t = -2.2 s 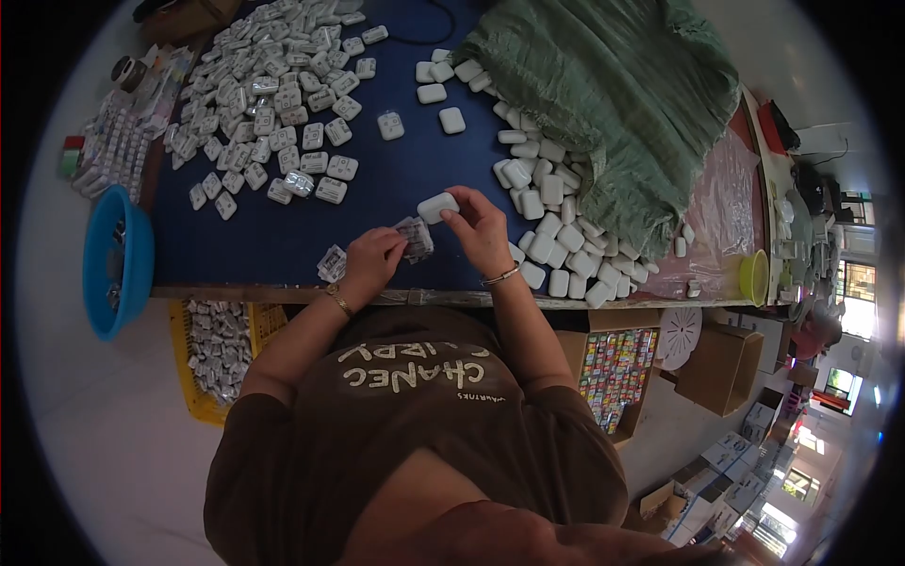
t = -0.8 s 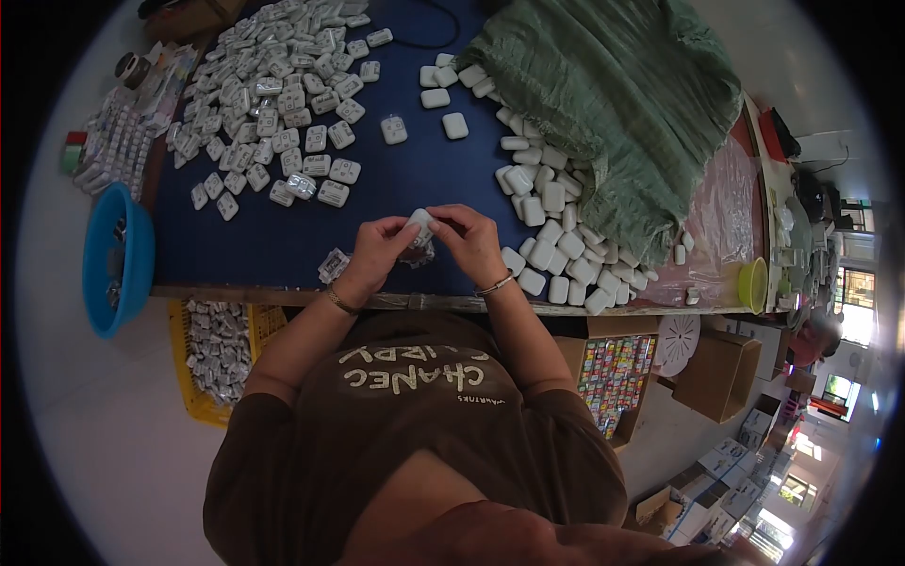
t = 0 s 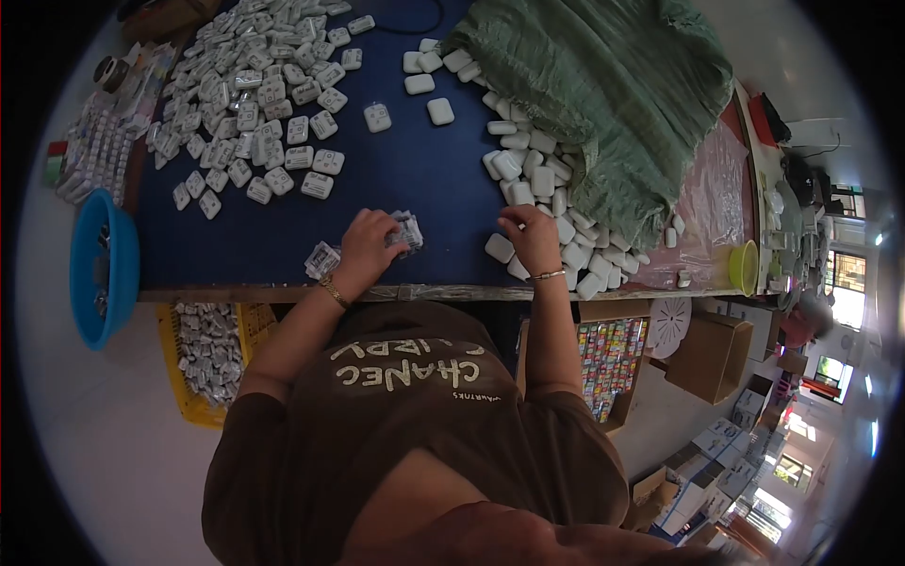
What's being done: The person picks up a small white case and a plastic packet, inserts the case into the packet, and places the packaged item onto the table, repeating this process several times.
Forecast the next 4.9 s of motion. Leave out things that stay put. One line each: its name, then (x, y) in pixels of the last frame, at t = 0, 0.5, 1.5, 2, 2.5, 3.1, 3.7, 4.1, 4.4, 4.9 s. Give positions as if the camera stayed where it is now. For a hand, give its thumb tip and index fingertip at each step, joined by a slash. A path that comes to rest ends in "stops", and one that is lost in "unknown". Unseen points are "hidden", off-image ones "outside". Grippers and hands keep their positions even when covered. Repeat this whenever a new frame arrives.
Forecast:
small white case: (499, 248) (484, 230) (431, 221) (427, 221) (415, 219) (410, 225) hidden hidden hidden hidden
small white case: (535, 242) (535, 242) (535, 242) (535, 242) (535, 242) (535, 242) (535, 242) (534, 239) (481, 232) (438, 225)
left hand: (400, 241)/(395, 225) (395, 245)/(399, 231) (393, 224)/(400, 225) (400, 233)/(402, 229) (405, 229)/(407, 219) (407, 224)/(413, 225) (340, 186)/(331, 169) (403, 249)/(395, 236) (399, 247)/(401, 238) (394, 245)/(400, 233)
right hand: (499, 223)/(504, 211) (485, 241)/(487, 215) (433, 230)/(433, 211) (434, 222)/(432, 199) (423, 222)/(429, 204) (420, 224)/(415, 206) (435, 225)/(431, 214) (523, 251)/(542, 237) (480, 240)/(482, 221) (438, 234)/(437, 209)

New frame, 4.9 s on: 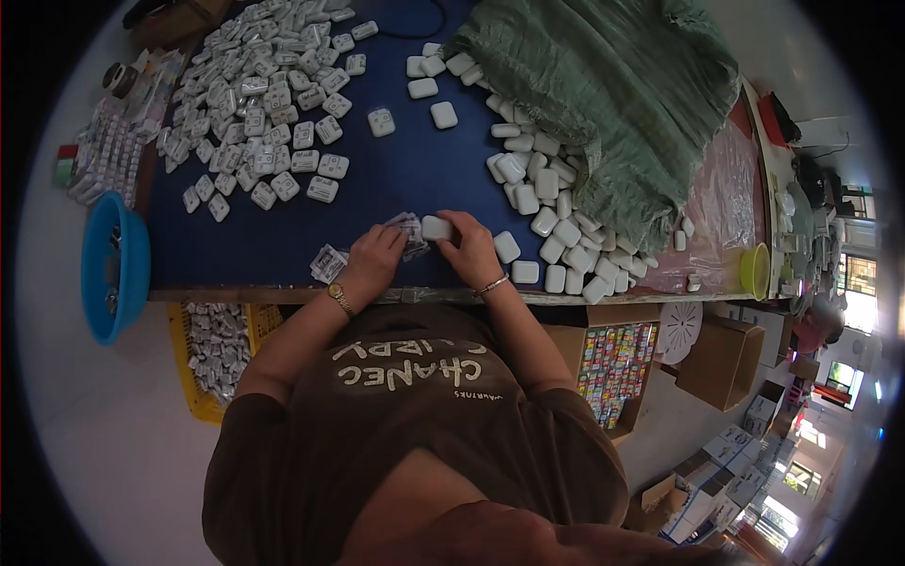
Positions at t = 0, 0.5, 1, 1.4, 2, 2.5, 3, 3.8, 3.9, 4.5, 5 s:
small white case: (437, 228) (430, 218) (419, 221) (415, 222) (408, 231) hidden hidden hidden hidden hidden hidden
small white case: (506, 246) (506, 246) (506, 246) (506, 246) (506, 246) (492, 236) (484, 230) (433, 219) (430, 217) (420, 221) (412, 233)
clear printed plastic packet: hidden hidden hidden hidden hidden hidden (403, 232) (405, 225) (406, 223) (417, 221) (410, 235)
left hand: (397, 248)/(403, 236) (396, 234)/(395, 230) (401, 235)/(401, 228) (411, 237)/(412, 227) (409, 225)/(418, 227) (388, 229)/(380, 207) (404, 251)/(406, 243) (397, 232)/(398, 229) (399, 229)/(400, 227) (414, 230)/(414, 218) (412, 223)/(419, 225)
right hand: (441, 237)/(439, 213) (438, 223)/(439, 202) (429, 225)/(427, 204) (424, 224)/(428, 209) (420, 227)/(414, 214) (484, 222)/(492, 213) (484, 240)/(488, 221) (438, 216)/(444, 197) (437, 214)/(442, 193) (429, 220)/(435, 208) (422, 229)/(416, 217)

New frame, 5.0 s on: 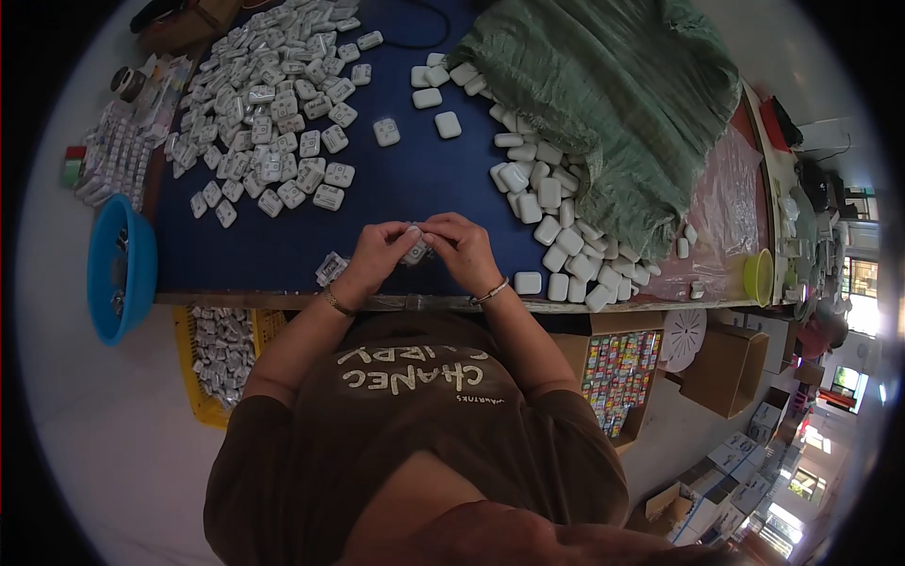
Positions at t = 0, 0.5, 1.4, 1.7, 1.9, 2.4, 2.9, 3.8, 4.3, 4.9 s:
small white case: (527, 283) (527, 283) (452, 243) (441, 223) (438, 218) (429, 223) (422, 228) (336, 192) (294, 222) (294, 222)
small white case: (529, 208) (529, 208) (529, 208) (529, 208) (529, 208) (529, 208) (529, 208) (529, 208) (488, 216) (440, 226)
clear printed plastic packet: hidden hidden (412, 246) (411, 228) (415, 226) (422, 226) (420, 229) (337, 191) hidden hidden
left hand: (417, 231)/(423, 234) (412, 265)/(410, 247) (410, 261)/(414, 251) (404, 238)/(404, 233) (406, 236)/(406, 231) (417, 231)/(416, 220) (414, 230)/(421, 233) (349, 186)/(337, 172) (411, 255)/(413, 242) (413, 259)/(410, 251)
right hand: (426, 237)/(420, 226) (507, 242)/(510, 233) (456, 246)/(455, 230) (444, 227)/(447, 204) (441, 219)/(443, 195) (435, 229)/(442, 207) (433, 225)/(436, 208) (448, 219)/(446, 203) (506, 192)/(510, 175) (446, 232)/(451, 214)

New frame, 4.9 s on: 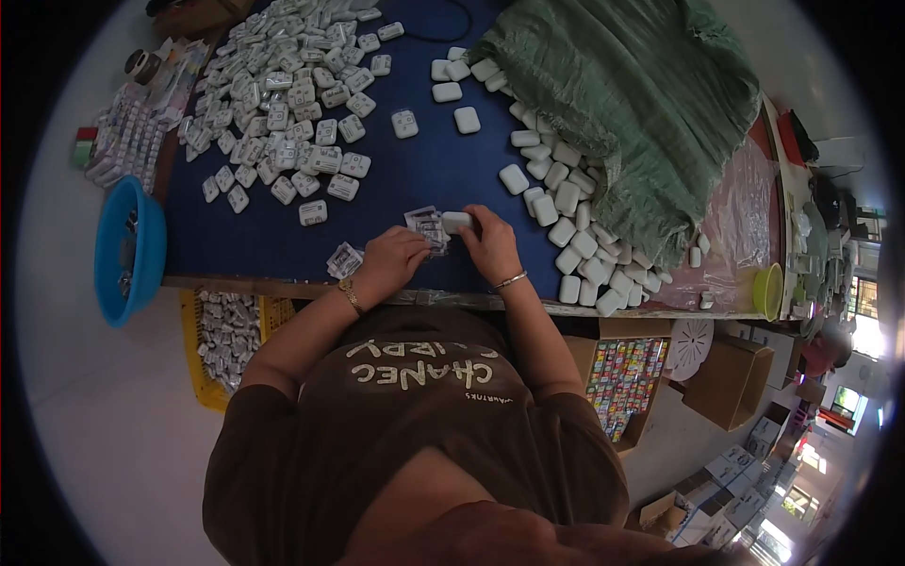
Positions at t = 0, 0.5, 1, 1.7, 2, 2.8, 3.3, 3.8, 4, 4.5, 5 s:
small white case: (455, 222) (450, 213) (451, 215) (450, 220) (458, 209) (442, 223) (437, 228) (435, 229) (435, 232) (438, 233) (425, 234)
clear printed plastic packet: (427, 238) (423, 219) (428, 220) (430, 225) (429, 225) (434, 227) (436, 231) (435, 232) (435, 234) (439, 234) (427, 235)
left hand: (426, 254)/(424, 245) (421, 233)/(420, 231) (421, 230)/(423, 227) (423, 234)/(426, 229) (423, 236)/(426, 232) (428, 239)/(430, 224) (433, 237)/(436, 236) (436, 233)/(439, 234) (437, 226)/(443, 233) (437, 240)/(439, 239) (433, 233)/(432, 228)
right hand: (461, 228)/(467, 210) (459, 218)/(461, 195) (458, 222)/(461, 201) (463, 220)/(466, 202) (467, 214)/(472, 196) (452, 225)/(457, 207) (448, 230)/(445, 210) (447, 229)/(443, 215) (447, 227)/(443, 212) (449, 229)/(447, 217) (438, 240)/(434, 224)

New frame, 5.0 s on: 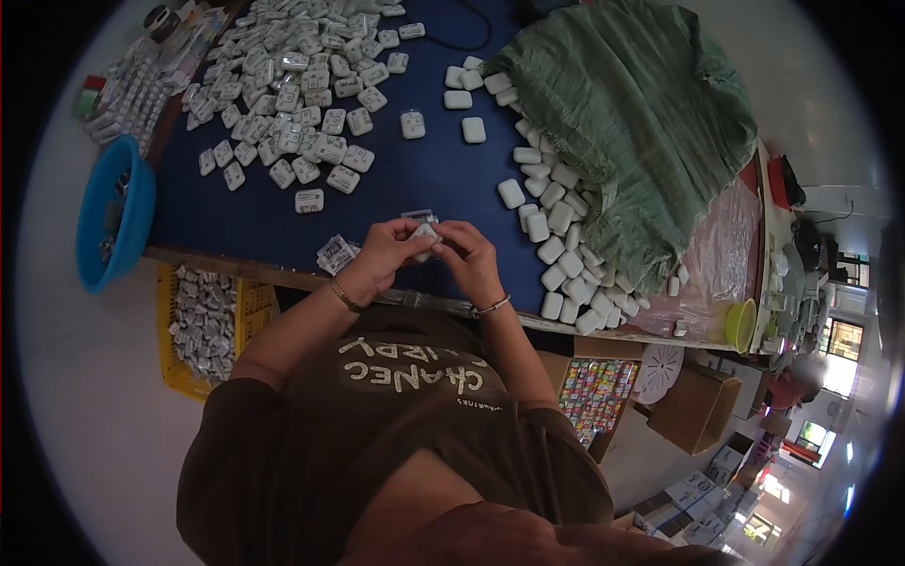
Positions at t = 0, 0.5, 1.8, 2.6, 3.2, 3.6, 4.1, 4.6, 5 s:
small white case: (424, 236) (381, 200) hidden hidden hidden hidden hidden hidden hidden
small white case: (511, 194) (511, 194) (459, 230) (434, 239) (442, 216) (436, 223) (428, 226) (414, 237) hidden
clear printed plastic packet: (424, 238) (381, 200) hidden hidden hidden hidden hidden hidden hidden
clear printed plastic packet: hidden hidden (426, 239) (417, 238) (420, 220) (429, 225) (426, 228) (414, 240) hidden
left hand: (431, 236)/(429, 231) (395, 207)/(387, 185) (418, 255)/(425, 239) (415, 226)/(425, 231) (413, 232)/(415, 229) (420, 233)/(423, 222) (427, 230)/(433, 230) (420, 232)/(426, 233) (414, 246)/(417, 222)
right hand: (435, 244)/(433, 227) (447, 235)/(446, 219) (461, 230)/(460, 221) (438, 247)/(444, 224) (454, 220)/(452, 198) (446, 227)/(452, 210) (445, 225)/(442, 213) (431, 234)/(424, 221) (448, 245)/(445, 233)

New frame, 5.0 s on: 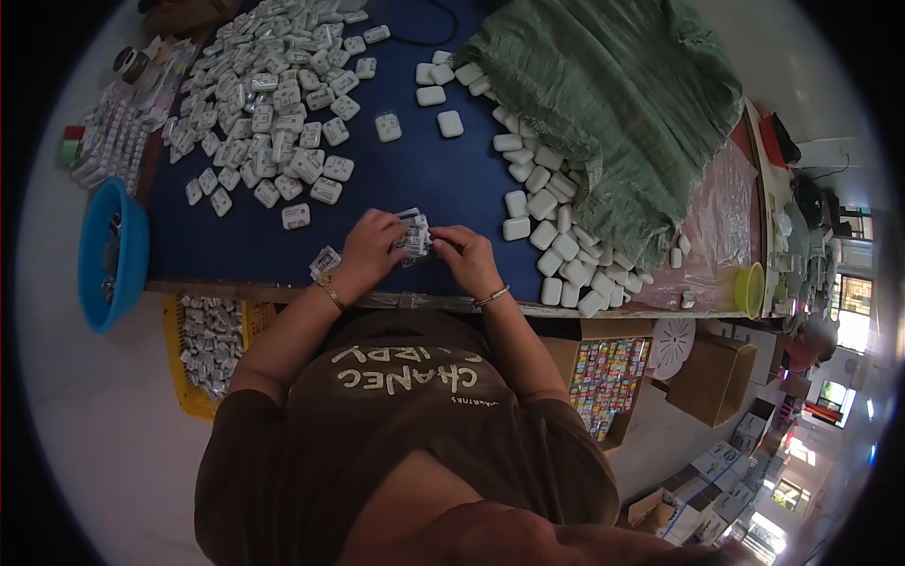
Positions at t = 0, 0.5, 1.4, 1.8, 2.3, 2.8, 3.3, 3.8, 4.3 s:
small white case: (516, 228) (509, 234) (428, 224) (420, 227) (410, 242) hidden hidden hidden hidden
small white case: (543, 235) (543, 235) (543, 235) (543, 235) (543, 235) (543, 235) (507, 234) (447, 235) (414, 229)
clear printed plastic packet: hidden (407, 247) (410, 228) (417, 230) (411, 245) hidden hidden hidden hidden
clear printed plastic packet: hidden hidden hidden hidden hidden hidden (408, 250) (406, 231) (412, 231)
left hand: (402, 248)/(402, 224) (405, 256)/(409, 247) (406, 236)/(408, 231) (416, 236)/(418, 229) (413, 230)/(419, 229) (405, 251)/(412, 231) (407, 251)/(406, 245) (399, 230)/(397, 228) (404, 233)/(404, 230)
right hand: (435, 242)/(431, 231) (505, 232)/(521, 214) (439, 228)/(436, 205) (431, 228)/(435, 213) (423, 235)/(419, 224) (455, 236)/(455, 228) (506, 235)/(514, 218) (459, 232)/(456, 215) (436, 231)/(440, 205)

